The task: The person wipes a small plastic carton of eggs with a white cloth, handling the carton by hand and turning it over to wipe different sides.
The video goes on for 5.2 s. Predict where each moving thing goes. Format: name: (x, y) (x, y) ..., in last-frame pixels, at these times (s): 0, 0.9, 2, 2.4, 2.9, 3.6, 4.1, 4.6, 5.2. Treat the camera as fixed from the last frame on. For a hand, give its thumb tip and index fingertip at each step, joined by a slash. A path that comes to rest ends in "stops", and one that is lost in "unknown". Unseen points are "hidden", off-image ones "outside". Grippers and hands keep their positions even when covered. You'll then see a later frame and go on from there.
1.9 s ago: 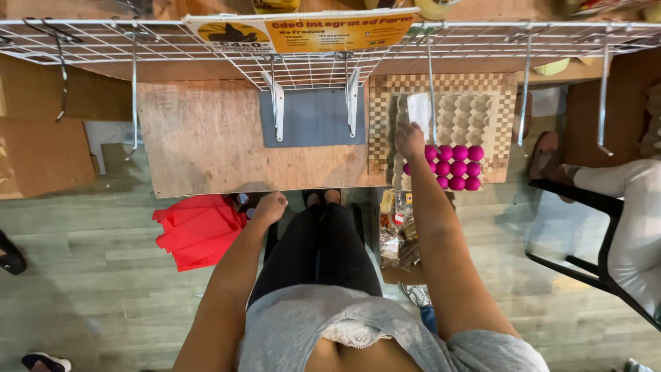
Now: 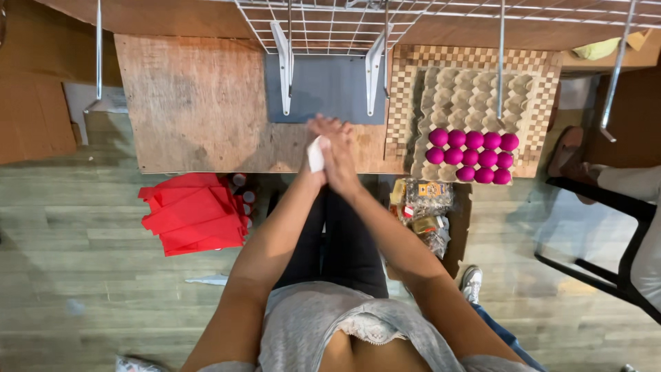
white cloth: (316, 154) (328, 141) (323, 193) (344, 196) (333, 209) (336, 211) (441, 211) (515, 174) (520, 160)
left hand: (314, 148)/(318, 120) (318, 133)/(311, 123) (322, 200)/(317, 185) (355, 228)/(354, 204) (337, 205)/(343, 197) (346, 208)/(343, 198) (365, 177)/(365, 169) (432, 143)/(424, 142) (428, 143)/(427, 147)
right hand: (341, 141)/(327, 125) (339, 141)/(336, 148) (356, 209)/(354, 198) (356, 199)/(348, 194) (341, 217)/(339, 206) (345, 218)/(343, 201) (451, 211)/(464, 206) (522, 174)/(517, 159) (521, 153)/(513, 160)

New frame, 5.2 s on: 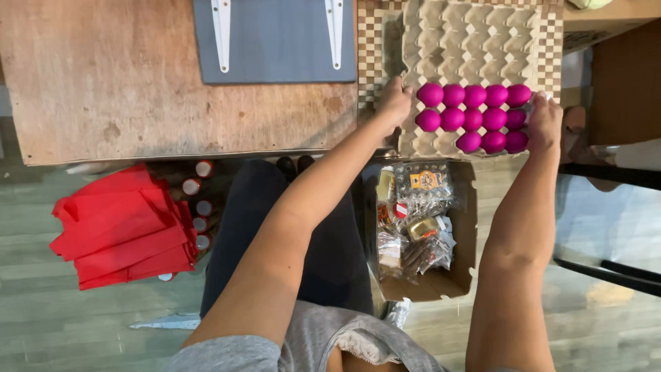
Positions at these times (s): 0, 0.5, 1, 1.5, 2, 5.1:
white cloth: (539, 99) (514, 52) (308, 5) (265, 16) (388, 64) hidden
cardboard tray of magenta eggs: (469, 79) (417, 90) (271, 91) (254, 98) (260, 93) (466, 76)
left hand: (414, 84)/(415, 92) (367, 131)/(358, 117) (260, 164)/(259, 158) (257, 165)/(261, 174) (279, 174)/(272, 164) (148, 230)/(145, 221)
right hand: (540, 90)/(530, 102) (503, 64)/(487, 67) (289, 7)/(307, 24) (243, 13)/(249, 20) (417, 29)/(409, 45) (425, 180)/(420, 185)

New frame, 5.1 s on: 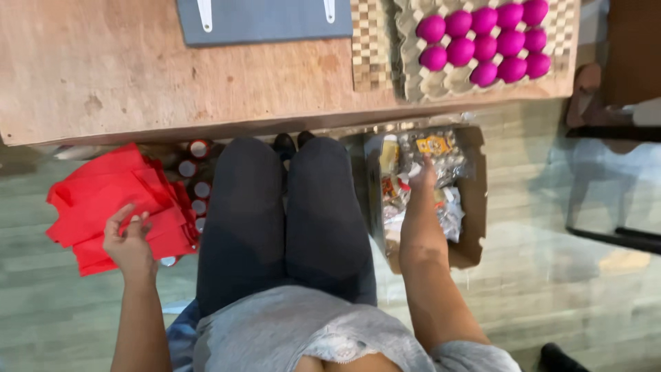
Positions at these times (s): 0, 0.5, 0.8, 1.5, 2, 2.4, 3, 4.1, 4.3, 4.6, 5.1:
white cloth: hidden (415, 185) (415, 206) (305, 213) (284, 154) (268, 130) (198, 123) (202, 145) (241, 157) (259, 136) (264, 133)
clear plastic quail egg carton: (433, 148) (438, 155) (449, 168) (291, 115) (281, 108) (274, 107) (283, 106) (282, 104) stops
left hand: (136, 215)/(132, 206) (173, 189)/(171, 176) (210, 171)/(209, 159) (236, 133)/(217, 109) (197, 108)/(202, 98) (175, 111)/(210, 106) (175, 109)/(206, 106) (167, 112)/(213, 108) (210, 109)/(221, 104) (205, 105)/(219, 105) (203, 111)/(222, 110)
right hand: (429, 151)/(424, 158) (443, 164)/(431, 167) (448, 188)/(434, 185) (312, 176)/(293, 180) (280, 135)/(292, 121) (267, 117)/(260, 102) (210, 123)/(188, 107) (212, 168)/(202, 163) (252, 167)/(243, 164) (275, 159)/(264, 150) (272, 167)/(261, 148)

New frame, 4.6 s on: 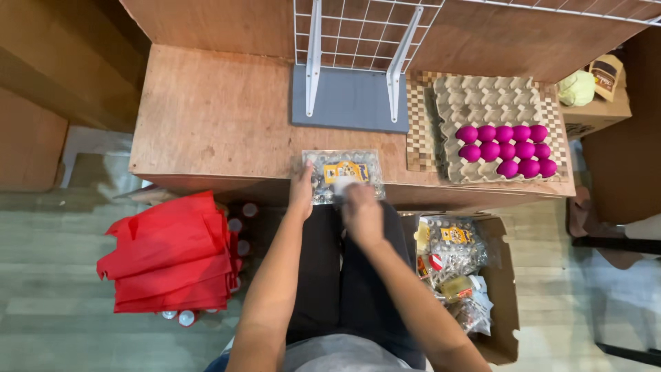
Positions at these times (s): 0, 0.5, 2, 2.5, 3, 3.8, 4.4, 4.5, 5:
white cloth: (343, 186) (346, 185) (357, 142) (330, 142) (365, 141) (359, 177) (335, 193) (356, 186) (302, 170)
clear plastic quail egg carton: (344, 175) (345, 175) (338, 172) (347, 174) (340, 173) (336, 172) (330, 172) (330, 175) (344, 176)
left hand: (316, 156)/(315, 162) (313, 159)/(316, 166) (309, 157)/(312, 166) (309, 157)/(311, 163) (308, 161)/(310, 167) (298, 166)/(311, 170) (284, 177)/(301, 175) (288, 176)/(302, 176) (293, 178)/(306, 175)
right hand: (351, 205)/(345, 196) (346, 214)/(342, 196) (347, 171)/(344, 149) (325, 161)/(320, 150) (362, 166)/(359, 149) (358, 202)/(359, 199) (340, 212)/(341, 212) (357, 205)/(356, 205) (305, 200)/(299, 185)

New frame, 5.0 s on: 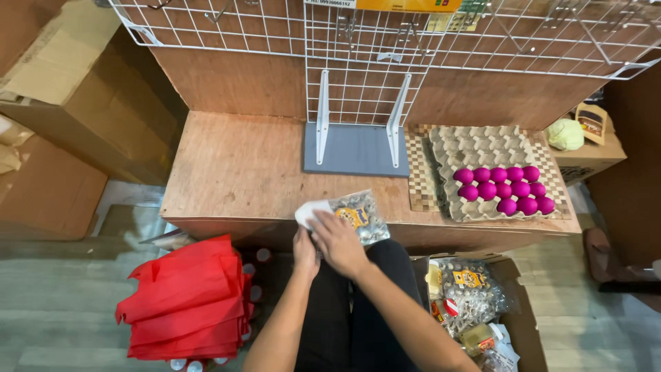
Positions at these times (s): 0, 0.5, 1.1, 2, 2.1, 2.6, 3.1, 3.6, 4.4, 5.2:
white cloth: (312, 213) (344, 208) (383, 209) (371, 215) (369, 216) (361, 220) (361, 210) (342, 217) (313, 228) hidden
clear plastic quail egg carton: (350, 219) (343, 224) (341, 226) (350, 234) (345, 226) (337, 242) (337, 246) (344, 252) (359, 236) (345, 262)
left hand: (304, 221)/(316, 219) (304, 222)/(314, 221) (305, 223)/(315, 222) (301, 218)/(320, 219) (295, 219)/(311, 216) (333, 234)/(314, 223) (334, 239)/(318, 223) (335, 243)/(327, 229) (311, 227)/(307, 219) (317, 230)/(316, 226)
right hand: (314, 241)/(309, 227) (336, 239)/(337, 219) (373, 233)/(381, 218) (379, 219)/(371, 228) (382, 220)/(369, 227) (386, 227)/(352, 235) (370, 215)/(343, 226) (369, 228)/(348, 244) (370, 249)/(378, 225) (362, 270)/(364, 236)

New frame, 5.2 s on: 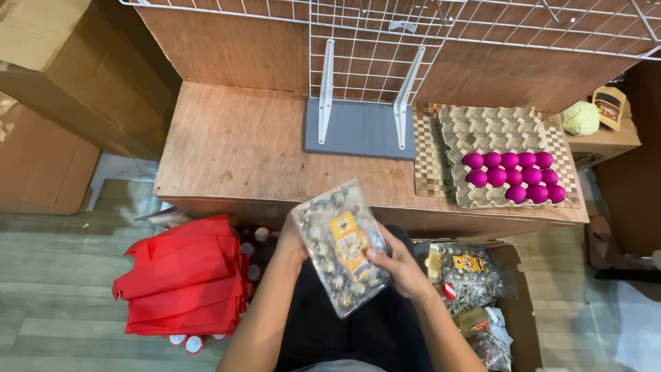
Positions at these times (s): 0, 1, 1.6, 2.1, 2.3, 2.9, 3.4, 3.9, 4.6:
white cloth: hidden hidden (329, 198) (318, 201) (316, 200) (344, 184) hidden hidden hidden
clear plastic quail egg carton: (345, 248) (352, 253) (363, 243) (359, 227) (357, 231) (346, 246) (348, 236) (339, 244) (353, 217)
left hand: (317, 214)/(316, 210) (319, 217)/(325, 212) (318, 211)/(329, 200) (320, 230)/(319, 206) (318, 224)/(317, 209) (330, 232)/(337, 212) (327, 222)/(321, 216) (322, 237)/(316, 211) (319, 231)/(324, 214)
right hand: (363, 259)/(366, 223) (373, 268)/(375, 224) (376, 259)/(381, 215) (381, 238)/(389, 207) (373, 242)/(382, 210) (363, 258)/(372, 218) (359, 250)/(372, 210) (357, 256)/(363, 218) (372, 233)/(379, 199)

